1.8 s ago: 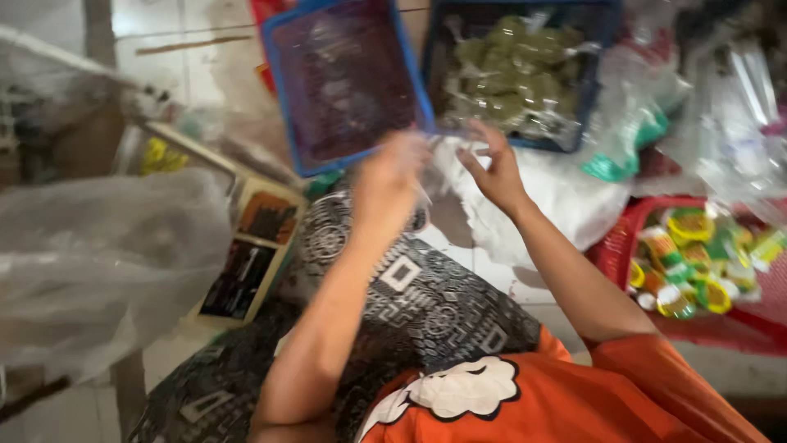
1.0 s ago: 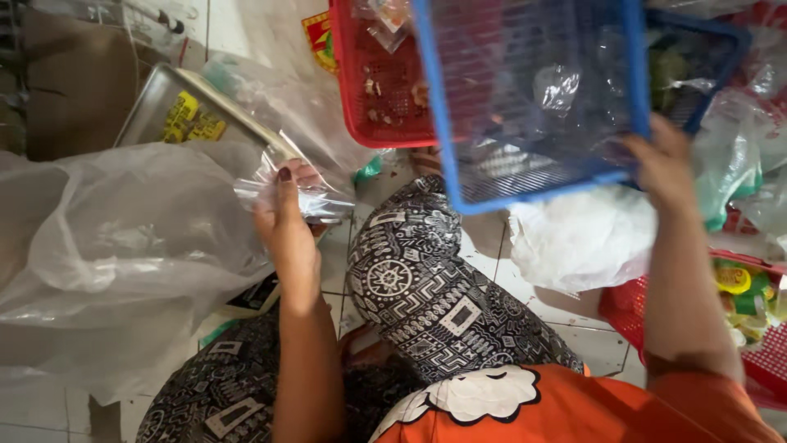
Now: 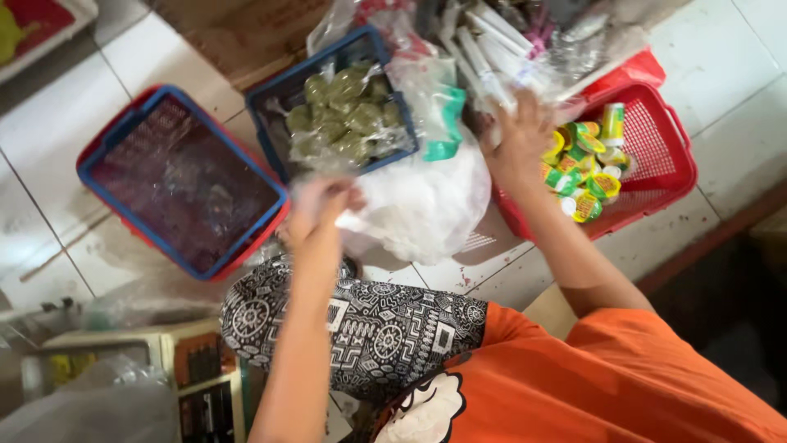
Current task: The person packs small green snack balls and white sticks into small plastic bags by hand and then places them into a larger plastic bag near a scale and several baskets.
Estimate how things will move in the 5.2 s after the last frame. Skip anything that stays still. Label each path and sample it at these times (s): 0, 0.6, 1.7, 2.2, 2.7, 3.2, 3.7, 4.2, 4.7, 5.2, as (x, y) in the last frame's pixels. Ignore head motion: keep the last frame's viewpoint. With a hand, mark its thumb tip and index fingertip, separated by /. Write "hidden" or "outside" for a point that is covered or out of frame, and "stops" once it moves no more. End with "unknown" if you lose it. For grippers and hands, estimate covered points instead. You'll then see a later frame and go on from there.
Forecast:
bundle of clear plastic bags: (330, 207) (419, 157) (430, 152) (380, 168) (216, 294) (218, 300) (361, 207) (390, 164) (411, 153) (409, 155)
flat white pack of plastic bags: hidden hidden (546, 97) (381, 142) (192, 263) (190, 294) (348, 194) (387, 154) (409, 148) (407, 150)
labelled packet of folded plastic bags: (504, 43) (504, 43) (504, 43) (504, 43) (504, 43) (504, 43) (504, 43) (508, 27) (505, 18) (505, 18)
left hand: (342, 201)/(345, 188) (416, 157)/(438, 153) (435, 146)/(441, 143) (388, 152)/(392, 148) (194, 280)/(182, 258) (233, 288)/(220, 261) (354, 174)/(355, 161) (393, 132)/(395, 127) (420, 128)/(418, 120) (416, 128)/(416, 121)
right hand: (490, 132)/(494, 105) (449, 179)/(442, 165) (600, 98)/(602, 91) (429, 180)/(422, 166) (232, 259)/(217, 246) (266, 299)/(267, 289) (492, 86)/(504, 64) (520, 50)/(518, 53) (496, 95)/(507, 89) (553, 64)/(555, 45)

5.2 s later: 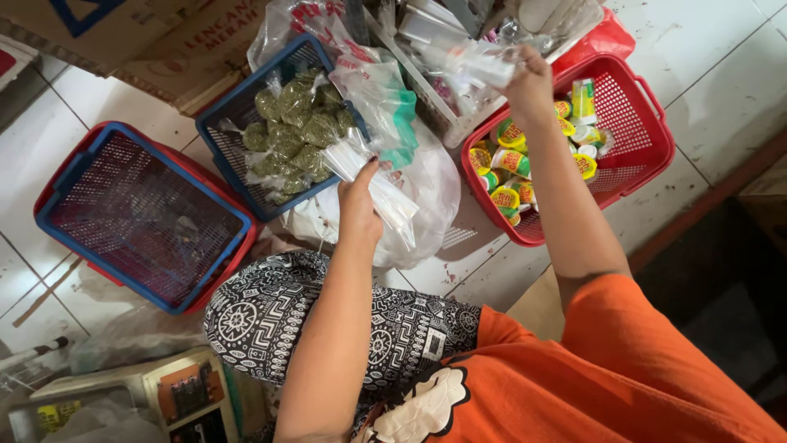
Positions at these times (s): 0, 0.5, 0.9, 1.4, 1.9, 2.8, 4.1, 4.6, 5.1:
bundle of clear plastic bags: (371, 187) (374, 187) (374, 182) (378, 184) (383, 188) (362, 178) (455, 46) (455, 46) hidden
flat white pack of plastic bags: (369, 182) (372, 182) (372, 177) (375, 180) (381, 183) (365, 174) (454, 44) (454, 44) hidden
white roll of small plastic bags: hidden hidden hidden (464, 67) (489, 48) (393, 161) (440, 60) (272, 238) outside
left hand: (374, 160)/(375, 151) (378, 162)/(379, 154) (380, 159)/(380, 151) (382, 162)/(383, 152) (379, 162)/(385, 149) (365, 170)/(370, 154) (366, 172)/(370, 169) (260, 249)/(275, 220) outside
right hand: (508, 72)/(507, 53) (473, 92)/(463, 87) (461, 93)/(468, 67) (486, 63)/(484, 66) (510, 55)/(511, 63) (407, 190)/(407, 151) (441, 83)/(442, 74) (279, 232)/(274, 238) outside

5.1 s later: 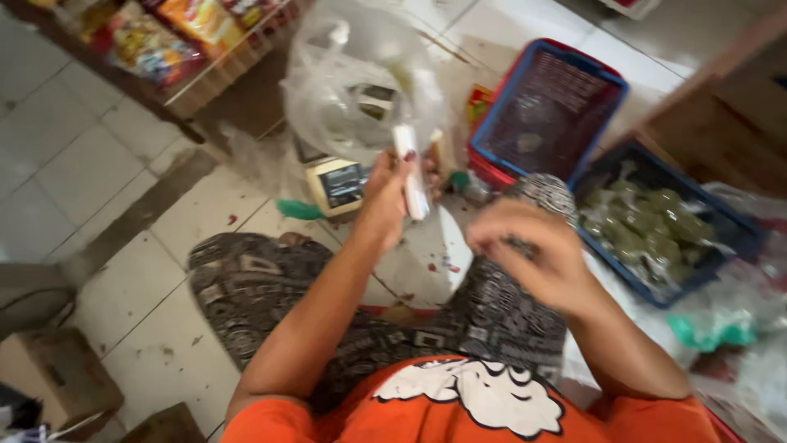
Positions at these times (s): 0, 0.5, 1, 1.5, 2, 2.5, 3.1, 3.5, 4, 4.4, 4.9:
white roll of small plastic bags: (411, 172) (270, 83) (281, 88) (320, 86) (330, 110) (320, 105) (317, 104) (328, 112) (310, 75) (446, 23) (417, 55)
small clear plastic bag: hidden hidden hidden hidden (366, 108) (357, 103) (354, 96) (397, 59) (374, 110) (487, 96) (376, 81)
left hand: (409, 156)/(412, 153) (281, 82)/(308, 72) (304, 84)/(325, 80) (333, 87)/(340, 75) (351, 92)/(356, 88) (342, 90)/(349, 83) (341, 89)/(345, 82) (359, 101)/(360, 97) (316, 82)/(325, 73) (348, 98)/(336, 67) (360, 93)/(355, 64)
right hand: (489, 246)/(474, 236) (257, 269)/(223, 265) (267, 134)/(242, 118) (357, 93)/(357, 87) (366, 92)/(367, 86) (357, 90)/(355, 81) (355, 94)/(353, 85) (425, 41)/(429, 30) (350, 122)/(350, 107) (455, 54)/(460, 43) (377, 99)/(374, 85)

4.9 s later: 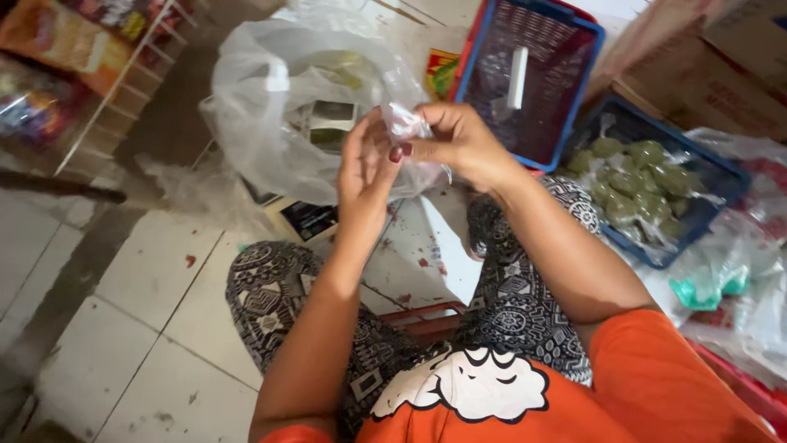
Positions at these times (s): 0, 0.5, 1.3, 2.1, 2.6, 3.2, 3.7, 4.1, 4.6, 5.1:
small clear plastic bag: (408, 129) (402, 141) (360, 163) (379, 130) (386, 158) (365, 176) (396, 158) (392, 170) (304, 142) (285, 145)
metal scoop: (330, 123) (330, 123) (330, 123) (330, 123) (330, 123) (330, 123) (330, 123) (330, 123) (330, 123) (318, 137)
large translucent bag of green beans: (314, 108) (314, 108) (314, 108) (314, 108) (314, 108) (314, 108) (314, 108) (314, 108) (340, 119) (327, 118)
left hand: (397, 152)/(377, 112) (371, 151)/(370, 147) (315, 144)/(310, 140) (293, 145)/(266, 130) (371, 158)/(372, 157) (353, 163)/(340, 148) (407, 181)/(393, 172) (394, 168)/(393, 153) (309, 145)/(304, 129) (295, 163)/(292, 157)
right hand: (410, 148)/(403, 132) (420, 150)/(418, 127) (427, 108)/(422, 89) (452, 78)/(460, 88) (385, 179)/(391, 167) (384, 168)/(385, 138) (392, 130)/(391, 115) (383, 163)/(383, 121) (378, 118)/(373, 106) (338, 133)/(339, 127)

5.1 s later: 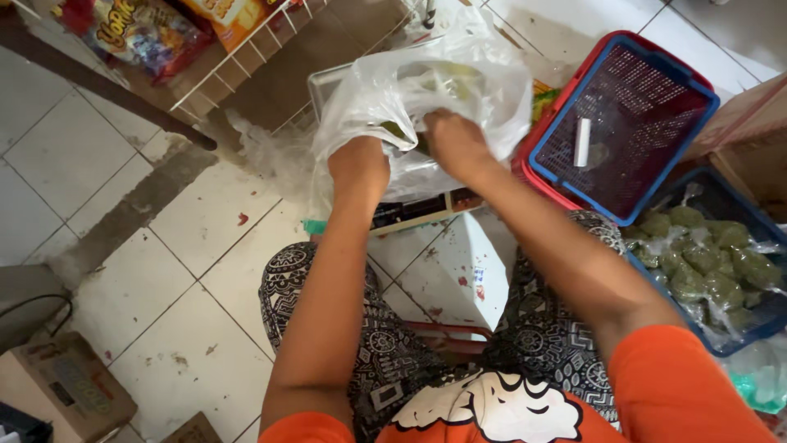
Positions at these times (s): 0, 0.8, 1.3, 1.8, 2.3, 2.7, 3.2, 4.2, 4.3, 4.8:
small clear plastic bag: (375, 133) (405, 119) (367, 97) (463, 134) (472, 145) (480, 147) (479, 147) (484, 168) (483, 169) (479, 158)
metal scoop: (412, 133) (458, 123) (472, 133) (543, 176) (520, 167) (517, 160) (525, 146) (535, 164) (533, 164) (521, 145)
large translucent bag of green beans: (424, 117) (438, 128) (430, 128) (429, 141) stops
left hand: (380, 152)/(377, 146) (422, 125)/(405, 113) (389, 98)/(382, 85) (469, 142)/(457, 118) (480, 148)/(481, 124) (491, 142)/(488, 130) (485, 144)/(485, 130) (482, 192)/(485, 135) (482, 192)/(481, 142) (483, 180)/(476, 120)
right hand: (429, 134)/(431, 128) (484, 106)/(482, 120) (519, 121)/(516, 138) (595, 167)/(594, 171) (554, 159)/(563, 159) (548, 150)/(556, 155) (558, 140)/(566, 145) (579, 151)/(583, 155) (578, 151)/(583, 154) (557, 125)/(570, 116)

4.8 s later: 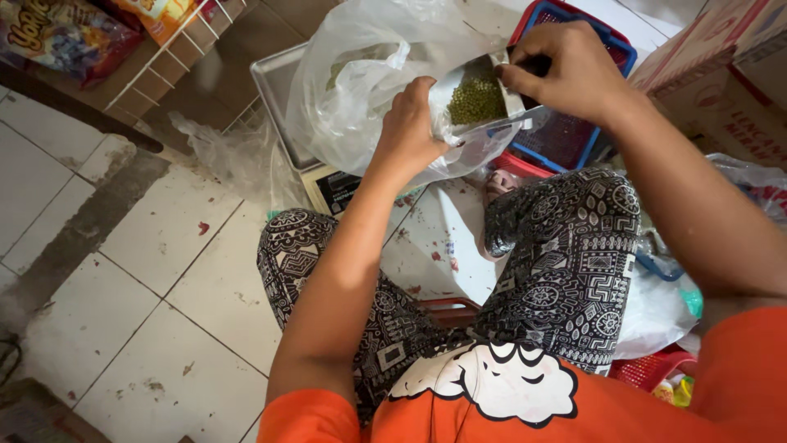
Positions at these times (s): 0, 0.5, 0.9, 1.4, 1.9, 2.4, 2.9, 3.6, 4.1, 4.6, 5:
small clear plastic bag: (440, 121) (436, 97) (426, 88) (416, 94) (403, 122) (371, 125) (358, 113) (361, 117) (386, 123) (398, 126) (394, 130)
metal scoop: (477, 96) (465, 68) (436, 57) (419, 62) (464, 42) (406, 104) (387, 96) (412, 102) (460, 102) (445, 107) (422, 96)
large translucent bag of green beans: (393, 89) (393, 89) (393, 89) (393, 89) (393, 89) (395, 80) (363, 69) (373, 91) (382, 96) (389, 95) (386, 102)
left hand: (447, 143)/(434, 83) (459, 118)/(419, 31) (445, 107)/(411, 42) (436, 103)/(390, 29) (392, 88)/(381, 59) (352, 114)/(351, 95) (352, 96)/(339, 77) (344, 80)/(344, 75) (378, 96)/(376, 91) (404, 107)/(401, 99) (391, 99)/(394, 93)
right hand: (507, 75)/(519, 67) (485, 46)/(496, 29) (448, 43)/(458, 23) (419, 51)/(436, 32) (490, 10)/outside (419, 113)/(438, 99) (393, 88)/(406, 78) (429, 90)/(433, 92) (499, 99)/(500, 103) (476, 104)/(488, 86) (436, 88)/(449, 57)

